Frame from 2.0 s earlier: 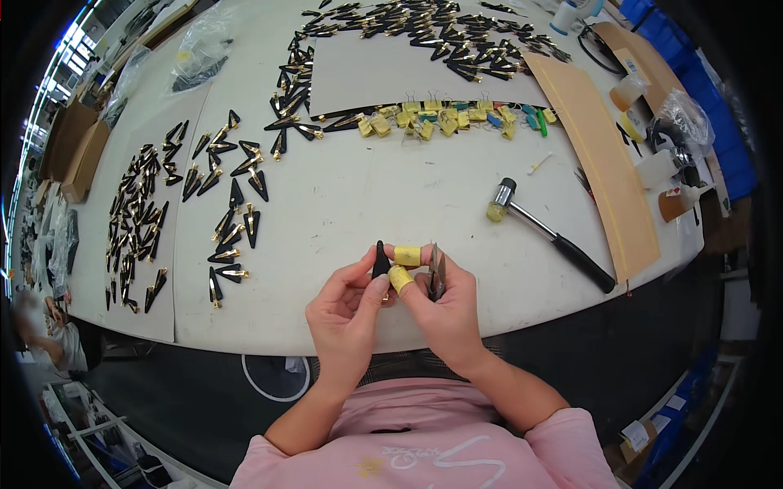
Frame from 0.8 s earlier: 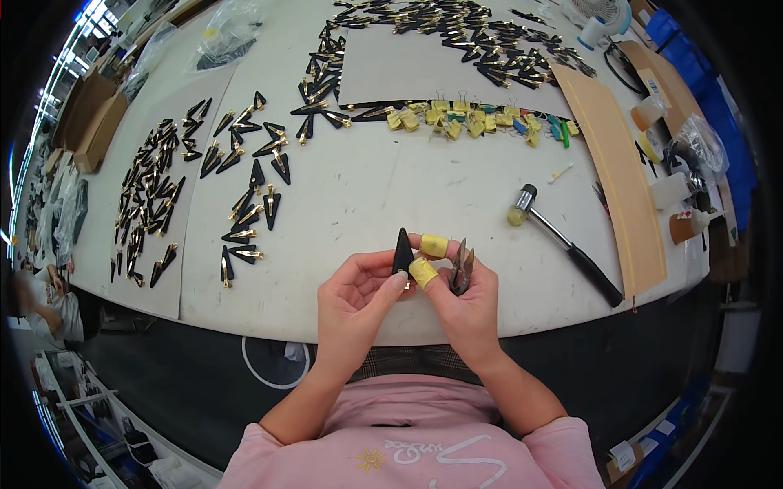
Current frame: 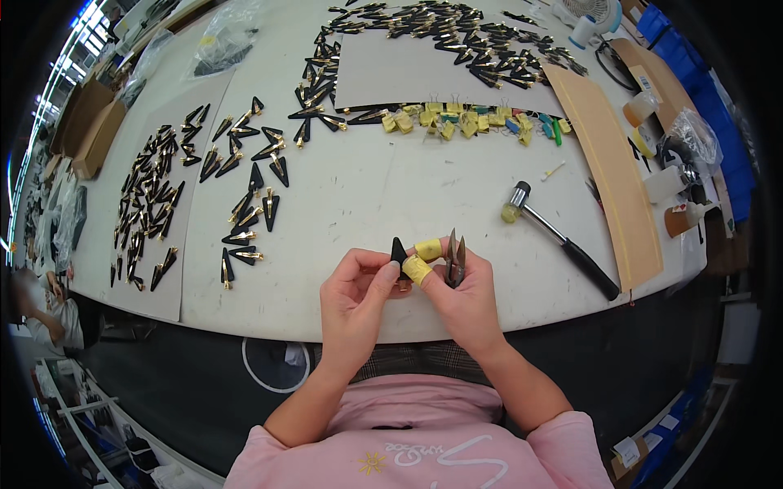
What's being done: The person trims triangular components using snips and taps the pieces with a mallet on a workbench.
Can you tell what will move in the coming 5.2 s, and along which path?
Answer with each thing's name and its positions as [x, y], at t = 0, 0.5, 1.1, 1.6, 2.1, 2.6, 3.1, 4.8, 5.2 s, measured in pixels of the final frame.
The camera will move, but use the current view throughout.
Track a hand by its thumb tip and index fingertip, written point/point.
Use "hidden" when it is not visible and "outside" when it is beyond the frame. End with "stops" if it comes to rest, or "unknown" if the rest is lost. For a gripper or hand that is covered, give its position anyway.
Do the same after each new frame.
black triangular piece with gold clasp: [399, 257] [395, 251] [402, 256] [407, 262] [397, 259] [398, 257] [386, 268] [435, 286] [437, 290]
metal thread snips: [455, 259] [455, 252] [456, 261] [455, 250] [455, 248] [461, 269] [460, 250] [482, 256] [485, 259]
left hand: [393, 267]/[393, 264] [386, 258]/[394, 260] [397, 279]/[397, 271] [394, 276]/[398, 276] [382, 274]/[381, 264] [404, 271]/[410, 257] [386, 275]/[398, 273] [436, 296]/[438, 290] [438, 299]/[440, 294]
right hand: [416, 266]/[409, 253] [417, 259]/[408, 248] [419, 271]/[412, 258] [421, 255]/[410, 250] [420, 260]/[413, 250] [420, 278]/[414, 273] [426, 257]/[415, 256] [447, 265]/[438, 262] [447, 266]/[441, 265]

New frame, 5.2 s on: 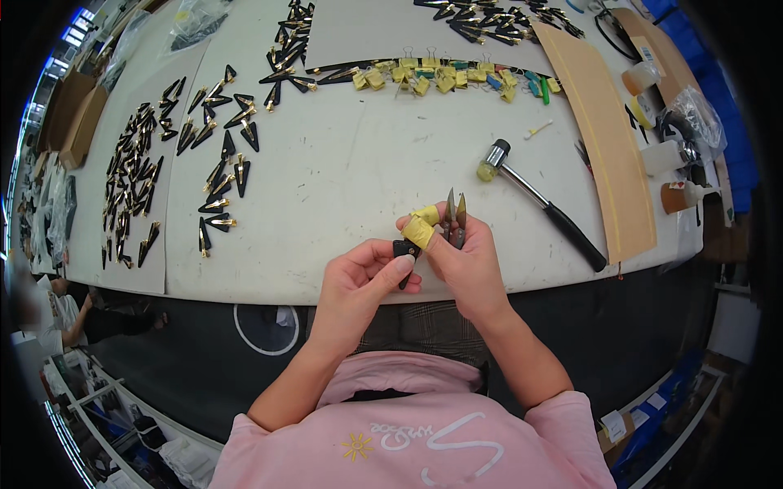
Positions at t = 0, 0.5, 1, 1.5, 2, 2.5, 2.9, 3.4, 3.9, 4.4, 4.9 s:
left hand: [406, 261]/[409, 256] [404, 261]/[397, 264] [407, 255]/[410, 250] [402, 252]/[411, 247] [397, 245]/[407, 238] [402, 247]/[410, 240] [403, 247]/[411, 242] [403, 247]/[413, 240] [401, 245]/[407, 238] [403, 245]/[409, 234] [410, 254]/[413, 245]
right hand: [414, 227]/[409, 226] [419, 231]/[408, 223] [415, 231]/[406, 229] [411, 227]/[404, 223] [407, 218]/[404, 221] [417, 218]/[396, 211] [409, 220]/[404, 219] [413, 214]/[405, 214] [409, 219]/[400, 218] [423, 214]/[403, 215] [425, 221]/[417, 218]

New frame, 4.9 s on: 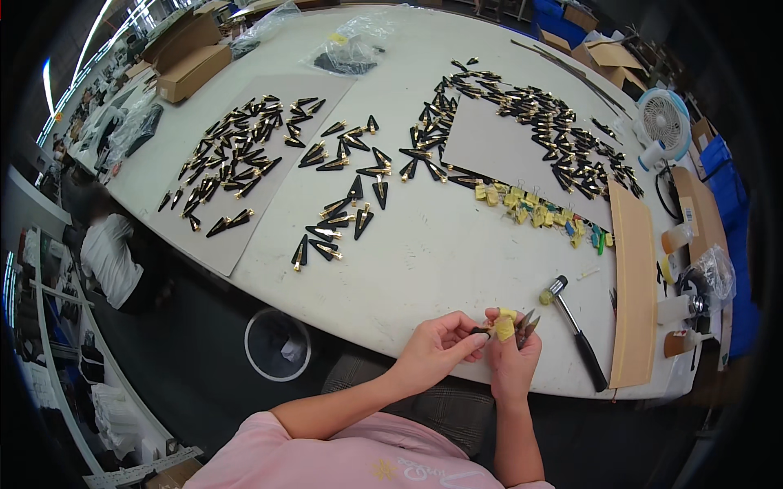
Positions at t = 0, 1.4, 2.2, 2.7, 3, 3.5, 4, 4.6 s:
black triangular piece with gold clasp: [481, 331] hidden [317, 194] stops
metal thread snips: [525, 329] [512, 348] [488, 335] [489, 338] [498, 326] [492, 327] [498, 318] [442, 262]
left hand: [478, 339]/[480, 334] [360, 153]/[351, 142] [390, 105]/[388, 106] [392, 96]/[395, 93] [410, 90]/[401, 91] [375, 114]/[381, 108] [394, 122]/[399, 116] [405, 320]/[420, 305]
right hand: [499, 318]/[492, 314] [497, 333]/[492, 335] [478, 338]/[481, 321] [485, 339]/[485, 315] [490, 327]/[489, 312] [486, 332]/[483, 312] [489, 323]/[493, 304] [456, 268]/[447, 242]

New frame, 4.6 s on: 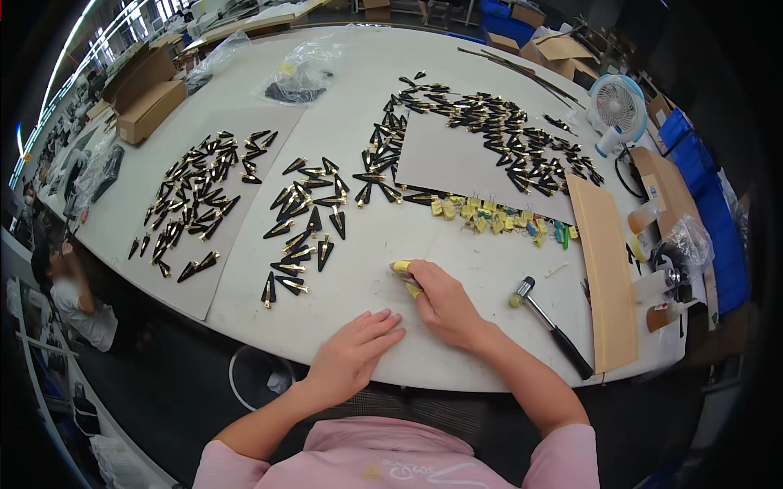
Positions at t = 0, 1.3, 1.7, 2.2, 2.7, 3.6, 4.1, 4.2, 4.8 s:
metal thread snips: [410, 280] hidden hidden hidden [481, 326] hidden hidden hidden hidden
left hand: [380, 341]/[393, 325] [380, 383]/[394, 383] [387, 380]/[400, 380] [392, 382]/[407, 383] [394, 379]/[415, 385] [392, 376]/[418, 384] [367, 378]/[393, 384] [328, 375]/[353, 383] [366, 416]/[372, 387]
right hand: [424, 284]/[412, 261] [522, 254]/[511, 231] [517, 256]/[505, 232] [492, 275]/[487, 272] [490, 337]/[483, 310] [471, 305]/[460, 276] [403, 312]/[385, 283] [369, 334]/[343, 311] [438, 398]/[439, 383]

